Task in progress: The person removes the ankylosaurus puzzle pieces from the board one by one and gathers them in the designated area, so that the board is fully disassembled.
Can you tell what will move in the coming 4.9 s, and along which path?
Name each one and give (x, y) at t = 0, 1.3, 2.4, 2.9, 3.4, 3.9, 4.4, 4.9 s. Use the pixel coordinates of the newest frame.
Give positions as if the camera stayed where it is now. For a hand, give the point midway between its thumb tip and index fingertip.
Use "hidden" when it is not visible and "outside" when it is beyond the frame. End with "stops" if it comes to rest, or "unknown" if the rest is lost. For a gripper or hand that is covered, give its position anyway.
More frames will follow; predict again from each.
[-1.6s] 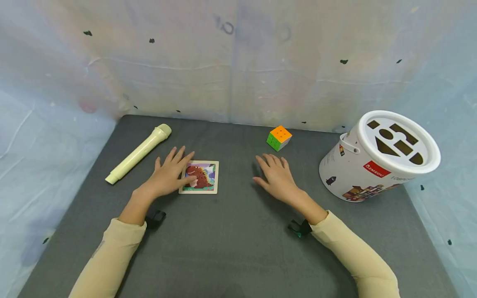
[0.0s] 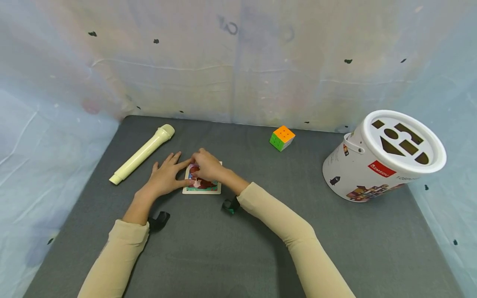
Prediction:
purple and red-brown corner puzzle piece: (194, 168) (210, 159) (230, 164) (230, 164) hidden hidden hidden hidden
right hand: (188, 170) (208, 156) (224, 165) (224, 165) (217, 163) (196, 173) (195, 173) (195, 169)

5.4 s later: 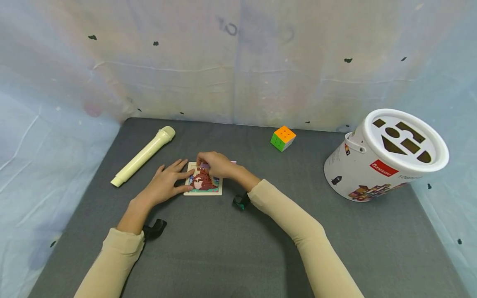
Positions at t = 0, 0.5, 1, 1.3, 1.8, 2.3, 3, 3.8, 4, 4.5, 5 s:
lilac puzzle piece with brown spikes: (204, 167) (211, 159) (243, 162) (244, 163) (245, 165) stops
purple, white and green corner puzzle piece: (215, 170) (215, 170) (215, 170) (215, 170) (215, 170) (215, 170) (215, 169) (215, 168) (218, 162) (259, 160) (258, 165)
right hand: (198, 169) (204, 161) (238, 162) (239, 164) (241, 164) (240, 164) (206, 173) (206, 170) (210, 165) (252, 162) (251, 165)

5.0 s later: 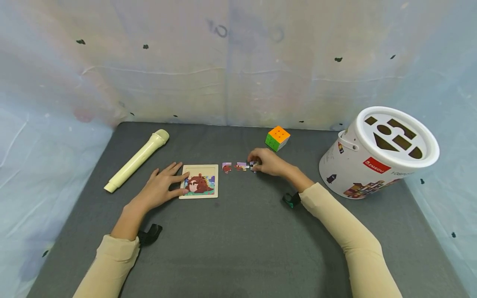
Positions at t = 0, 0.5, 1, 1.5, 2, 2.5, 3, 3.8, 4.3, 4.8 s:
blue puzzle piece with dinosaur head: (189, 181) (189, 181) (189, 181) (189, 181) (189, 180) (192, 174) (222, 176) (225, 179) (225, 180) hidden
right hand: (246, 167) (248, 168) (247, 167) (196, 175) (184, 181) (187, 172) (217, 172) (219, 180) (220, 181) (194, 180)

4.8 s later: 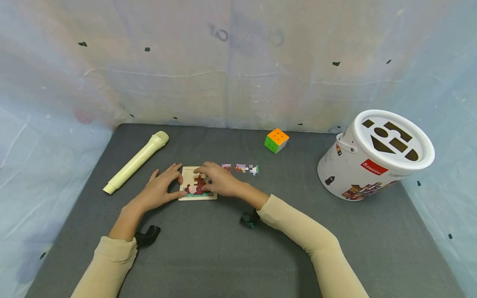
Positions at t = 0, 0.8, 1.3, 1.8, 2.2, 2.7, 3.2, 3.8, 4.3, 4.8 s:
red-brown dinosaur body puzzle piece: (199, 181) (200, 182) (201, 182) (204, 179) (223, 173) (240, 178) stops
right hand: (194, 181) (192, 185) (195, 186) (198, 184) (214, 180) (233, 182) (232, 185) (232, 185) (209, 181) (198, 186)

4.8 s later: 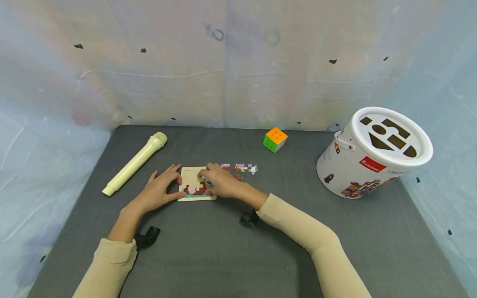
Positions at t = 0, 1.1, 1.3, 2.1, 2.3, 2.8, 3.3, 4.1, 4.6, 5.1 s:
purple-blue puzzle piece with dinosaur tail: (209, 183) (213, 180) (214, 179) (252, 178) stops
right hand: (197, 187) (201, 187) (207, 182) (245, 183) (246, 183) (247, 182) (243, 182) (189, 189) (178, 193) (180, 193)

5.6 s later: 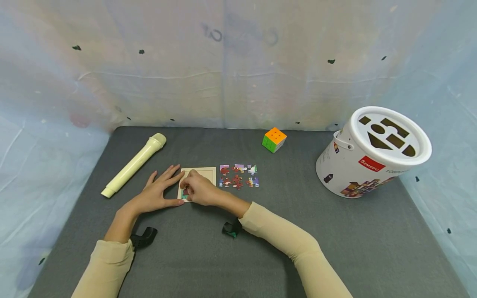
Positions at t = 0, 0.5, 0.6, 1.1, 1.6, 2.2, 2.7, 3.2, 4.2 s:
teal and pink corner puzzle piece: (186, 194) (186, 193) (186, 193) (193, 182) (225, 193) (224, 196) (223, 196) (223, 197) hidden
right hand: (179, 194) (180, 194) (181, 192) (188, 181) (217, 189) (216, 199) (216, 200) (216, 200) (193, 194)

